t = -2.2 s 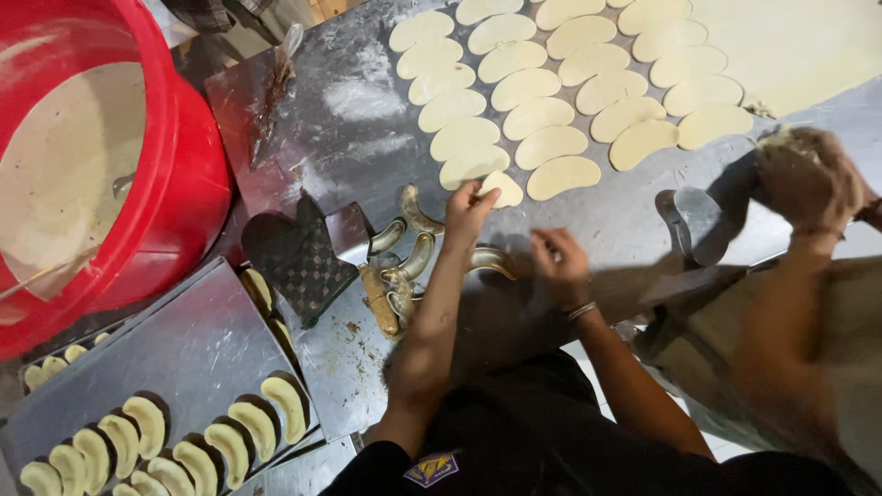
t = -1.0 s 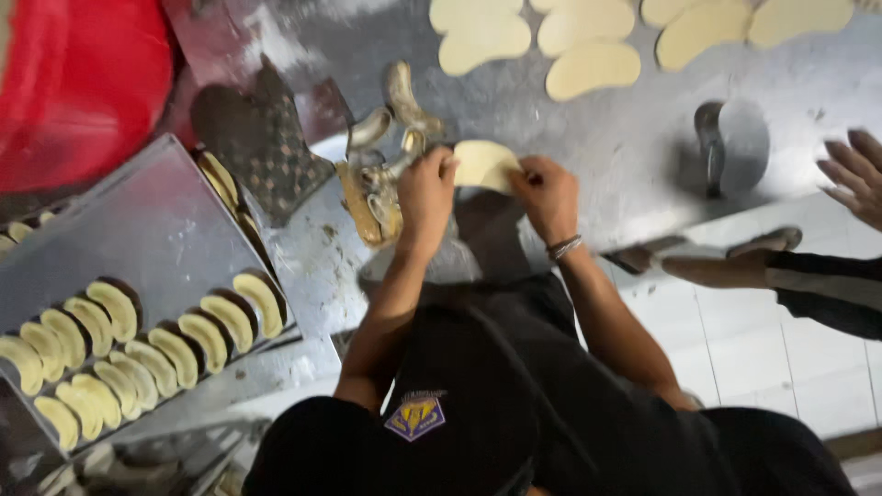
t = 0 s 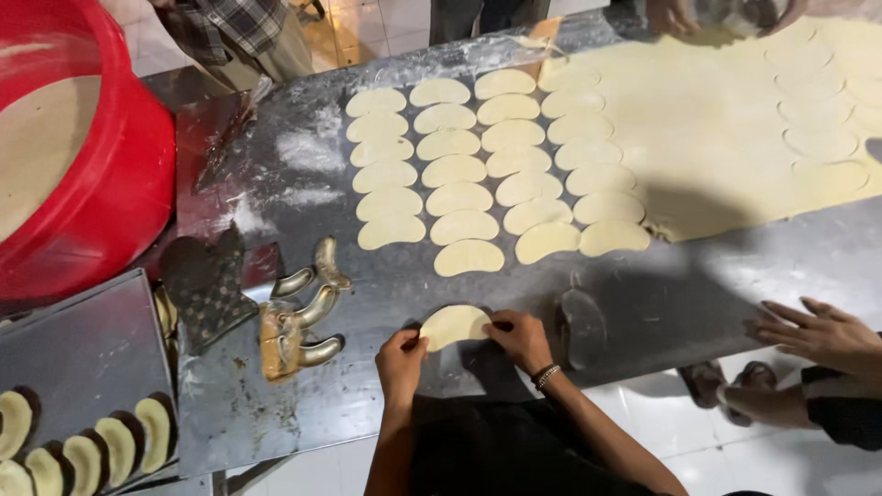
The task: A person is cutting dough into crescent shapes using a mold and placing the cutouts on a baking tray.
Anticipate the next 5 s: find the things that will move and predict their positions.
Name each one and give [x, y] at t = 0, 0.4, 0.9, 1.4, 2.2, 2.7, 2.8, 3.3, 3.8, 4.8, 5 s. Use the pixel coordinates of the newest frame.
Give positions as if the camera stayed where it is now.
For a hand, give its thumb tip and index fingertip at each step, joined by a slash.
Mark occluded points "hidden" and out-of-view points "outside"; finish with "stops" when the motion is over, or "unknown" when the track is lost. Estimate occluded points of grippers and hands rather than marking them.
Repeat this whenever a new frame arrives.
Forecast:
left hand: [426, 340]/[419, 336] [440, 347]/[431, 345] [438, 344]/[430, 345] [440, 348]/[434, 348] [440, 335]/[429, 336] [442, 333]/[433, 327] [441, 334]/[431, 331] [440, 338]/[432, 339] stops
right hand: [485, 327]/[491, 319] [495, 330]/[500, 323] [496, 329]/[500, 320] [497, 326]/[500, 318] [490, 315]/[493, 304] [490, 316]/[485, 304] [489, 315]/[484, 304] [490, 308]/[489, 301] [496, 312]/[494, 306] [499, 328]/[505, 321] [494, 333]/[500, 323]

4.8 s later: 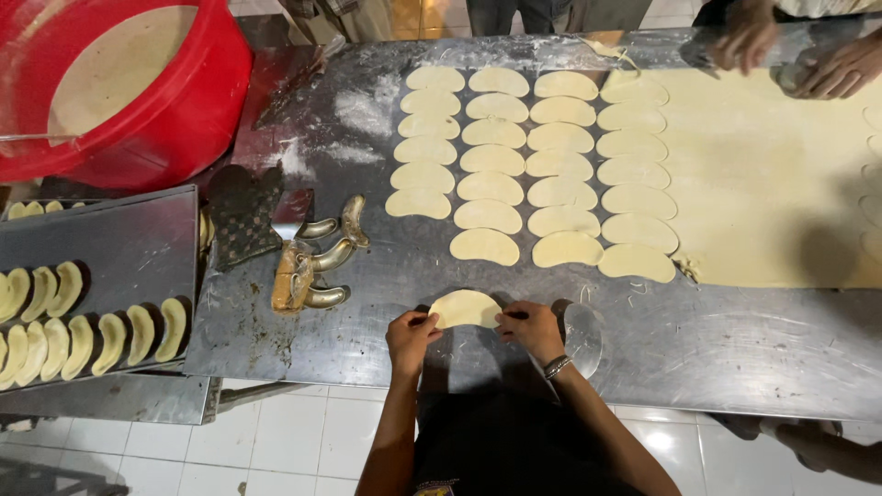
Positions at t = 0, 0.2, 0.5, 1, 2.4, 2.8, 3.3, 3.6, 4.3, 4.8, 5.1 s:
crescent dough cutout: [466, 309] [466, 308] [465, 306] [476, 308] [477, 337] [453, 303] [448, 304] [454, 293] [476, 335] [481, 322] [485, 326]
left hand: [438, 314]/[430, 314] [439, 314]/[432, 313] [444, 316]/[436, 310] [463, 309]/[451, 306] [455, 319]/[464, 326] [439, 313]/[433, 275] [455, 333]/[437, 279] [451, 327]/[445, 279] [458, 335]/[466, 328] [470, 323]/[466, 315] [473, 322]/[467, 314]
right hand: [493, 318]/[502, 314] [488, 322]/[498, 315] [485, 314]/[497, 306] [489, 306]/[502, 312] [492, 309]/[491, 302] [494, 321]/[506, 272] [429, 362]/[431, 294] [437, 348]/[442, 288] [491, 323]/[498, 327] [497, 321]/[512, 324] [492, 326]/[507, 320]

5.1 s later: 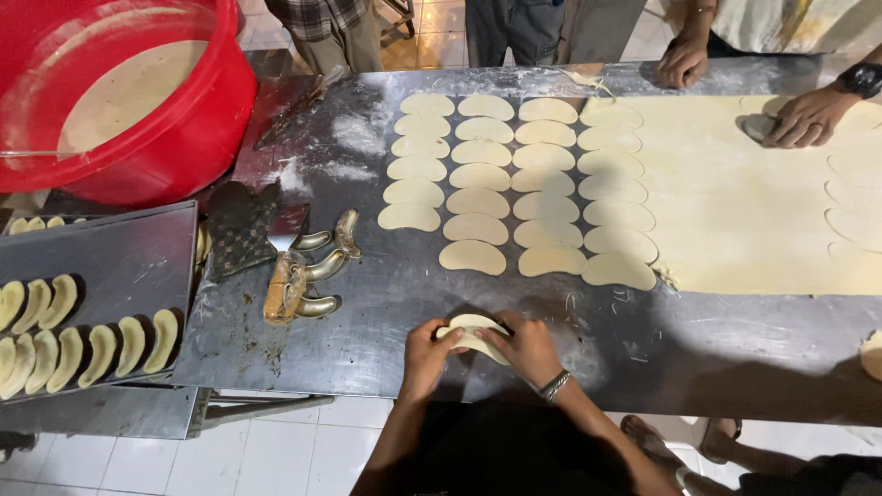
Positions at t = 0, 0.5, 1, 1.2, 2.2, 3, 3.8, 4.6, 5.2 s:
crescent dough cutout: [473, 332] [478, 336] [471, 341] [472, 339] [448, 250] [445, 257] [464, 348] [487, 355] [474, 340]
left hand: [461, 329]/[456, 322] [462, 331]/[457, 318] [459, 346]/[454, 312] [459, 338]/[455, 305] [423, 261]/[412, 250] [421, 264]/[408, 257] [475, 342]/[468, 330] [469, 350]/[469, 337] [467, 338]/[464, 327]
right hand: [479, 330]/[493, 326] [472, 330]/[482, 327] [453, 327]/[472, 343] [455, 325]/[468, 329] [479, 241]/[486, 245] [473, 259]/[481, 242] [438, 303]/[443, 298] [504, 297]/[503, 315] [471, 334]/[505, 337]

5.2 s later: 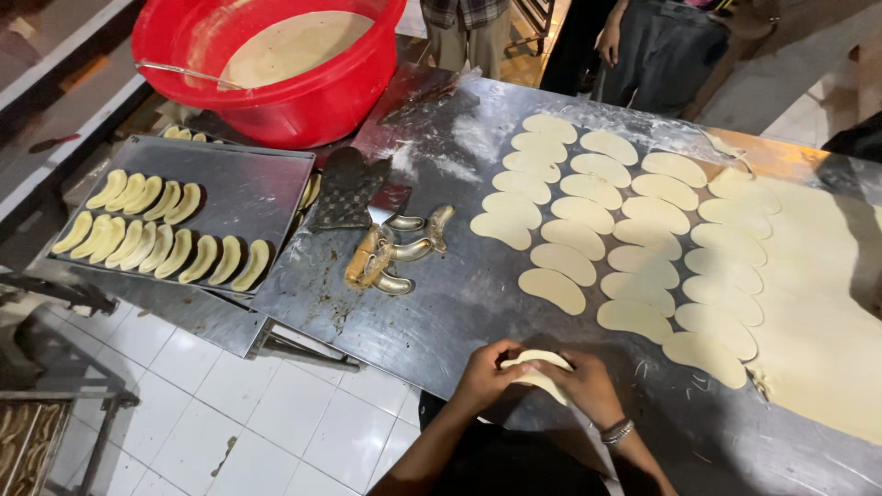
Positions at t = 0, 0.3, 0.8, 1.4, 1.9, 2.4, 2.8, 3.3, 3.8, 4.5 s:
crescent dough cutout: [537, 371] [529, 361] [533, 364] [528, 368] [430, 317] [250, 251] [236, 215] [208, 221] stops
crescent metal mold: [394, 285] [394, 285] [394, 285] [394, 285] [394, 285] [394, 285] [394, 285] [394, 285] [397, 296] [468, 312]
left hand: [528, 365]/[527, 354] [515, 358]/[513, 347] [521, 358]/[520, 347] [521, 366]/[512, 359] [428, 311]/[426, 301] [224, 266]/[217, 256] [123, 333]/[129, 330] [152, 289]/[148, 281] [375, 304]/[381, 295] [471, 319]/[464, 307]
right hand: [533, 364]/[566, 379] [542, 363]/[561, 387] [546, 368]/[554, 391] [547, 367]/[561, 389] [449, 325]/[464, 349] [257, 243]/[273, 245] [238, 210]/[247, 212] [236, 231]/[241, 232] [471, 335]/[474, 336] [591, 331]/[594, 336]

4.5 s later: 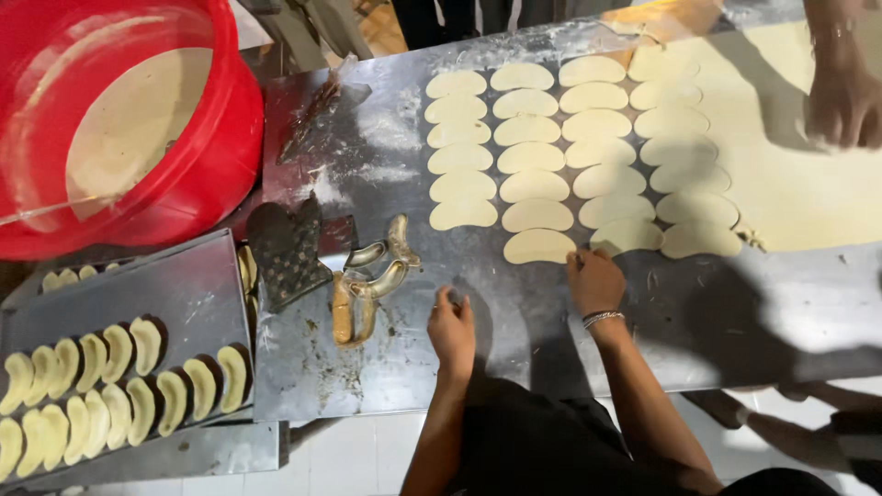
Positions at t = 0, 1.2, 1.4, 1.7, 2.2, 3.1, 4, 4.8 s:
crescent dough cutout: [539, 247] [539, 247] [539, 247] [539, 247] [510, 282] [538, 293] [531, 296] [529, 293]
crescent metal mold: [455, 296] [535, 305] [539, 296] [541, 293] [535, 315] hidden hidden hidden
left hand: [462, 302]/[449, 294] [511, 312]/[507, 311] [513, 307]/[509, 304] [515, 303]/[509, 300] [464, 271]/[492, 246] [516, 298]/[511, 290] [505, 308]/[498, 307] [499, 311]/[492, 309]
right hand: [571, 255]/[575, 257] [569, 251]/[573, 248] [569, 248]/[574, 243] [562, 247]/[571, 236] [516, 272]/[513, 255] [567, 290]/[571, 281] [561, 303]/[567, 297] [565, 304]/[568, 300]

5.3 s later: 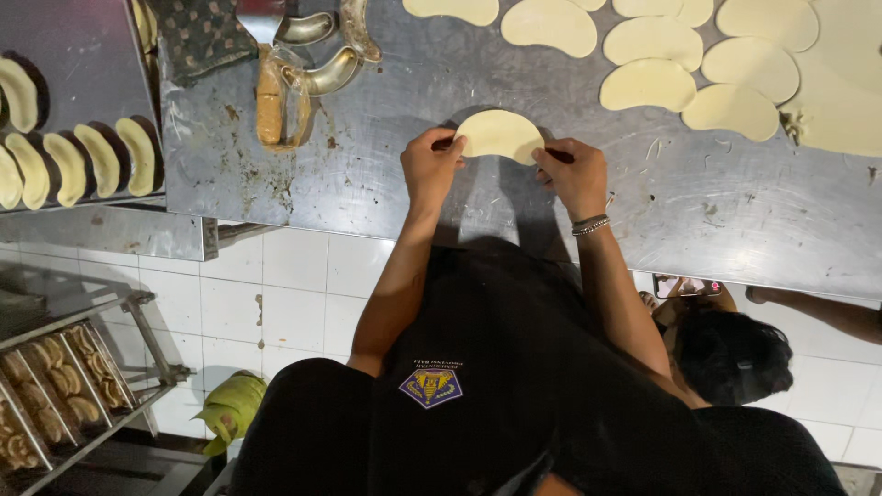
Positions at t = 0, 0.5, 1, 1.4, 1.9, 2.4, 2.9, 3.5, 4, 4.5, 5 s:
crescent dough cutout: [499, 135] [498, 134] [499, 135] [506, 140] [502, 143] [512, 115] [477, 137] [478, 124] [490, 135] [497, 163] [498, 159]
left hand: [466, 139]/[457, 135] [462, 141]/[453, 138] [470, 137]/[460, 135] [477, 141]/[465, 133] [486, 141]/[473, 137] [471, 127]/[485, 118] [470, 154]/[485, 117] [462, 200]/[480, 106] [463, 158]/[482, 107] [475, 140]/[498, 149] [486, 152]/[486, 140]
right hand: [534, 152]/[544, 149] [535, 150]/[544, 148] [530, 148]/[540, 147] [524, 141]/[536, 145] [517, 141]/[529, 149] [547, 97]/[553, 89] [535, 125]/[570, 70] [433, 194]/[467, 107] [496, 196]/[525, 117] [529, 156]/[532, 143] [512, 155]/[523, 141]

